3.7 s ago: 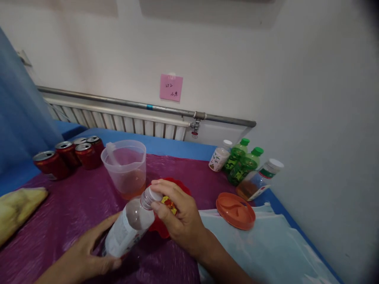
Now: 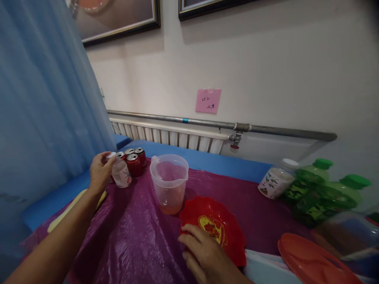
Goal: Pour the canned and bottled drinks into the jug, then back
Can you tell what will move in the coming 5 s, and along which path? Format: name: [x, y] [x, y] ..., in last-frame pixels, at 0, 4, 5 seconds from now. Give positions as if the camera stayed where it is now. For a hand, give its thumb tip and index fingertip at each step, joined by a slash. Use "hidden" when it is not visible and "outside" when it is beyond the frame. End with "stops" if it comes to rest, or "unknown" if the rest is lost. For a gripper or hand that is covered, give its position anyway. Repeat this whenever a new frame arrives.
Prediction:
white cap of the square bottle: hidden [263, 211] [246, 206]
right hand: [188, 255]/[174, 243] [226, 203]/[223, 187] [215, 201]/[213, 184]

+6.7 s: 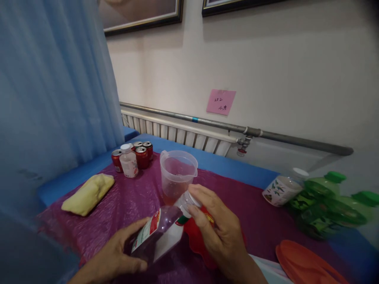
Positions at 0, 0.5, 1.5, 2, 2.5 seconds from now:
tall clear square tea bottle: [161, 232] [160, 246] [163, 228] [162, 229] [157, 245]
white cap of the square bottle: [193, 198] [179, 207] [182, 205] [179, 207] [171, 213]
yellow cloth: [89, 194] [89, 194] [94, 188] [66, 173] [48, 184]
left hand: [147, 265]/[157, 220] [152, 277]/[160, 229] [97, 191]/[86, 185] [67, 173]/[53, 176] [162, 280]/[162, 216]
right hand: [193, 207]/[187, 190] [184, 217]/[175, 198] [180, 220]/[178, 196] [177, 220]/[175, 199] [171, 229]/[167, 206]

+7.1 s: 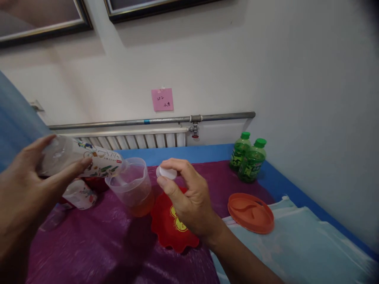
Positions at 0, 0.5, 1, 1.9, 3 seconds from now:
small bottle with white leaf-pattern label: hidden hidden [71, 207] [123, 242] [99, 262]
white cap of the leaf-pattern bottle: [167, 172] [161, 173] [158, 174] [130, 200] [106, 229]
right hand: [163, 178]/[160, 170] [156, 180]/[155, 168] [154, 180]/[153, 170] [129, 212]/[123, 196] [110, 241]/[92, 228]

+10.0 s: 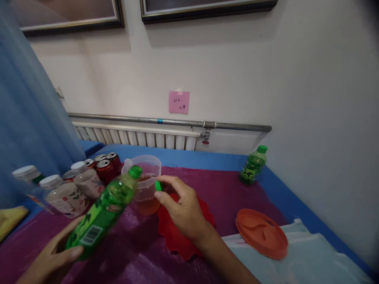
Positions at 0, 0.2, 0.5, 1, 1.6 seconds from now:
green tea bottle: hidden hidden [120, 233] [125, 239] [120, 236]
green bottle cap: [158, 186] [155, 189] [152, 194] [141, 200] [132, 208]
right hand: [158, 193]/[154, 180] [154, 196]/[150, 181] [151, 199]/[144, 188] [144, 209]/[134, 188] [137, 218]/[125, 197]

